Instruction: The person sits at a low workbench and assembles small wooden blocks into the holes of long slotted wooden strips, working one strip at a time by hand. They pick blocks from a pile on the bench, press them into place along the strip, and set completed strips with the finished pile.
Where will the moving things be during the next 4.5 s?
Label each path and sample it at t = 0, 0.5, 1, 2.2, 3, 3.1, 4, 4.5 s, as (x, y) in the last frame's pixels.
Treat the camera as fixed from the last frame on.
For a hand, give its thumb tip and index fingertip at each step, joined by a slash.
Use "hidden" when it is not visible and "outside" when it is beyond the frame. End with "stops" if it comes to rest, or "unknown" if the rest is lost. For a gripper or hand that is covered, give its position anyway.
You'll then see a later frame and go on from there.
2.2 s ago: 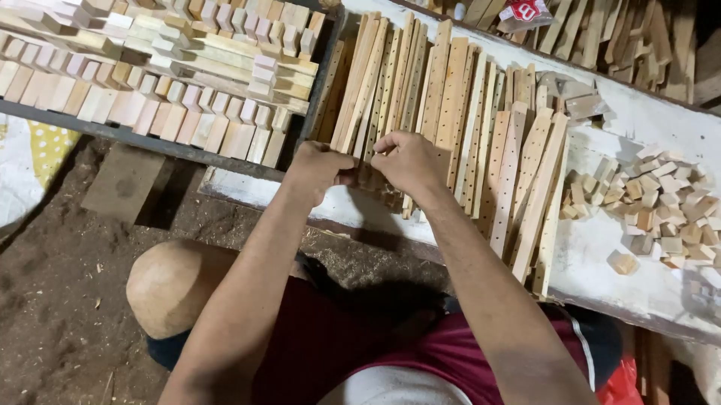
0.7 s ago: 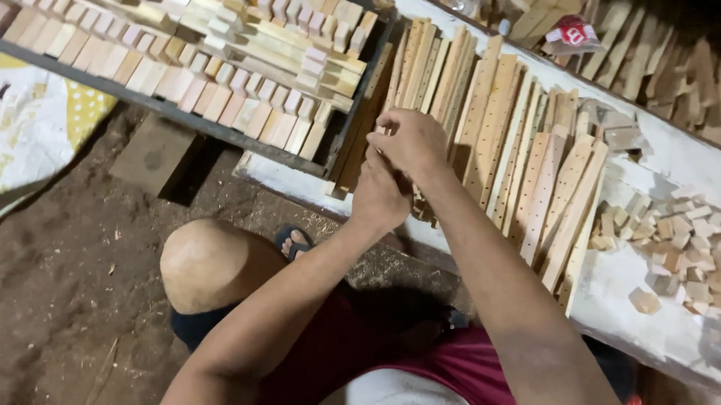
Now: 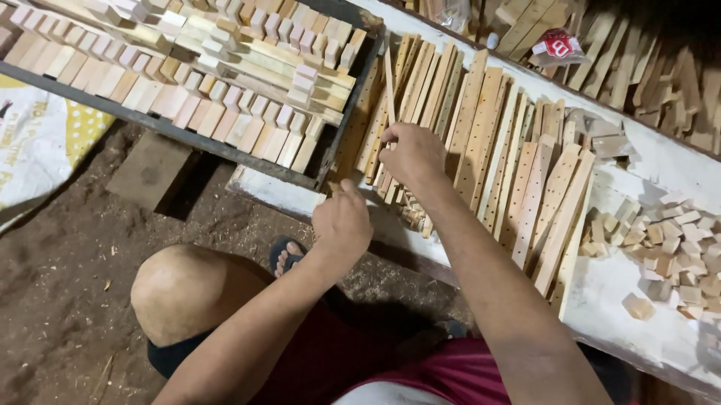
pale pinkish wooden strip: hidden hidden hidden (397, 94) (486, 147) (523, 180) (552, 191) (552, 191)
left hand: (358, 212)/(348, 202) (384, 225)/(375, 175) (381, 234)/(375, 187) (371, 175)/(357, 154) (409, 191)/(403, 187) (423, 204)/(416, 197) (355, 233)/(337, 241) (324, 227)/(309, 218)
right hand: (377, 155)/(379, 143) (380, 140)/(381, 141) (372, 159)/(367, 158) (366, 137)/(385, 152) (481, 221)/(478, 235) (512, 241)/(513, 250) (395, 216)/(387, 213) (328, 208)/(346, 212)

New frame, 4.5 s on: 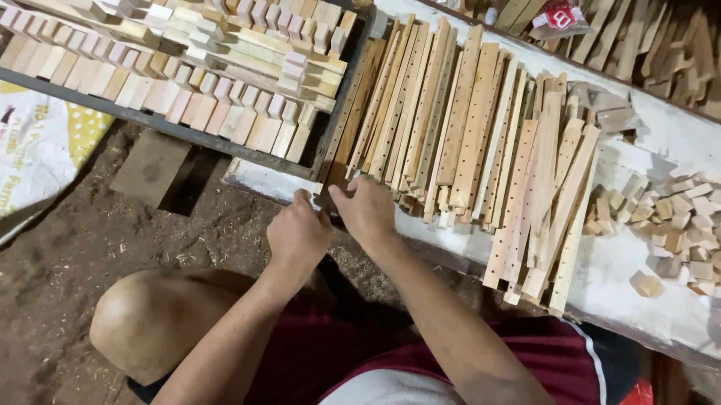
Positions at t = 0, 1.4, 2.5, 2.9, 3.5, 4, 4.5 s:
golden drilled wooden strip: (358, 113) (363, 114) (526, 139) (563, 171) (552, 170) stops
pale yellow drilled wooden strip: (344, 118) (344, 118) (344, 118) (344, 118) (343, 120) (357, 125) (368, 130)
left hand: (323, 217)/(308, 208) (325, 191)/(319, 207) (434, 229)/(429, 206) (438, 230)/(429, 211) (332, 206)/(309, 207) (349, 205)/(348, 213) (389, 182)/(378, 173)
right hand: (326, 197)/(344, 201) (334, 194)/(337, 210) (494, 166)/(492, 184) (540, 193)/(558, 194) (418, 191)/(426, 183) (350, 184)/(349, 188) (381, 233)/(393, 201)

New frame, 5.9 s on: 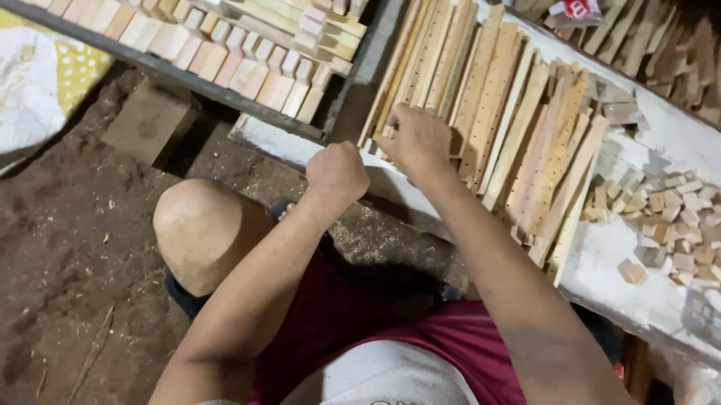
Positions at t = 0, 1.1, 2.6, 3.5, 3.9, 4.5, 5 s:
wide tan wooden strip: hidden hidden hidden (439, 58) (422, 49) (402, 42) (404, 48)
tan drilled wooden strip: hidden hidden (483, 104) (483, 104) (489, 95) (458, 78) (427, 53)
left hand: (352, 173)/(350, 174) (396, 184)/(388, 188) (406, 163)/(394, 167) (448, 66)/(435, 89) (434, 64)/(419, 78) (395, 58)/(391, 66) (403, 75)/(392, 64)
right hand: (378, 139)/(388, 128) (432, 218)/(450, 205) (396, 228)/(430, 191) (465, 168)/(467, 170) (459, 165)/(457, 181) (437, 117)/(441, 131) (410, 87)/(414, 113)

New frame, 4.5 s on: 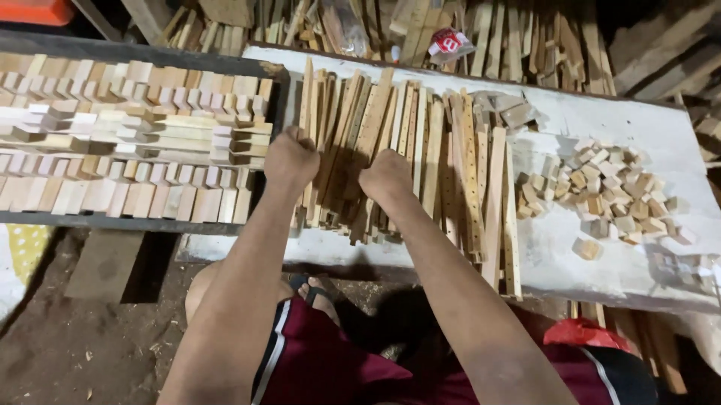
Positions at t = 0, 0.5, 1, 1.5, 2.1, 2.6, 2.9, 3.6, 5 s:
wide tan wooden strip: (306, 129) (312, 132) (319, 129) (324, 145) stops
tan drilled wooden strip: (372, 135) (336, 126) (343, 118) (349, 132) stops
small pale wooden block: hidden hidden hidden hidden hidden hidden (592, 207) (585, 197) (650, 275)
left hand: (306, 143)/(307, 149) (319, 153)/(309, 145) (345, 132)/(334, 123) (550, 234)/(545, 216) (624, 239)/(598, 224) (612, 219)/(588, 212) (597, 198)/(588, 203) (582, 209)/(577, 183) (651, 280)/(639, 262)
right hand: (362, 176)/(372, 185) (328, 162)/(341, 180) (357, 181)/(355, 186) (548, 237)/(541, 225) (629, 211)/(637, 205) (595, 185)/(603, 177) (601, 206)/(612, 191) (615, 176)/(613, 178) (717, 306)/(709, 299)

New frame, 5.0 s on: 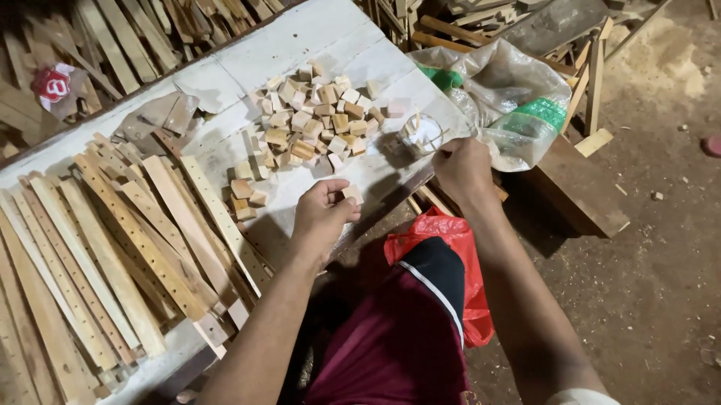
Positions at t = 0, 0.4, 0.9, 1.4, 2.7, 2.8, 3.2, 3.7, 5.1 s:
small pale wooden block: (351, 196) (341, 195) (342, 191) (334, 198) (334, 223) stops
small whitish wooden block: hidden hidden (331, 166) hidden (302, 212) (302, 212) (307, 211) (307, 223) (301, 234)
thin glue applicator stick: (433, 142) (429, 143) (386, 200) (356, 205) (366, 197) (366, 196) (361, 199) (328, 223) (336, 215)
left hand: (351, 203)/(343, 187) (339, 201)/(330, 185) (331, 197)/(340, 176) (322, 204)/(332, 181) (330, 239)/(325, 231) (327, 240)/(318, 231) (314, 223)/(297, 208) (308, 241)/(300, 213) (302, 252)/(292, 224)
right hand: (437, 156)/(431, 153) (440, 153)/(438, 154) (404, 196)/(400, 201) (381, 223)/(375, 217) (384, 213)/(378, 215) (385, 213)/(380, 216) (378, 216)/(374, 221) (355, 229)/(351, 228) (357, 228)/(355, 239)

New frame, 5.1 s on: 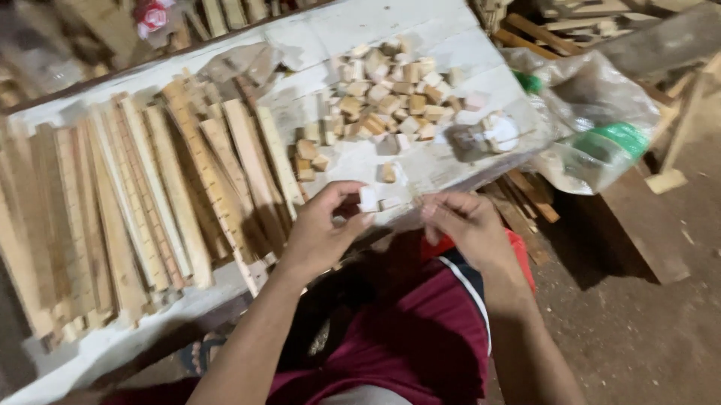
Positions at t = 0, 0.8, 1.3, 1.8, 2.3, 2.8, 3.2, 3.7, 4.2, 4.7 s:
golden drilled wooden strip: (206, 169) (206, 169) (206, 171) (197, 189) (159, 243) (207, 291) (186, 300) (186, 291) (163, 287) (156, 295)
small whitish wooden block: (368, 199) (377, 205) (357, 206) (314, 206) (272, 244) (233, 258) (210, 269) (199, 276) (154, 299) (146, 306)
left hand: (367, 217)/(359, 188) (379, 221)/(367, 190) (238, 186)/(203, 190) (207, 233)/(214, 209) (159, 277)/(172, 224) (181, 289)/(181, 258) (174, 313)/(154, 257) (154, 324)/(149, 271) (148, 319)/(146, 273) (130, 325)/(133, 272)
right hand: (424, 206)/(418, 217) (398, 208)/(388, 223) (368, 211)/(359, 223) (323, 213)/(313, 229) (279, 260)/(270, 264) (240, 267)/(244, 260) (213, 280)/(221, 272) (202, 294)/(223, 278) (175, 296)/(174, 296) (168, 304)/(166, 299)

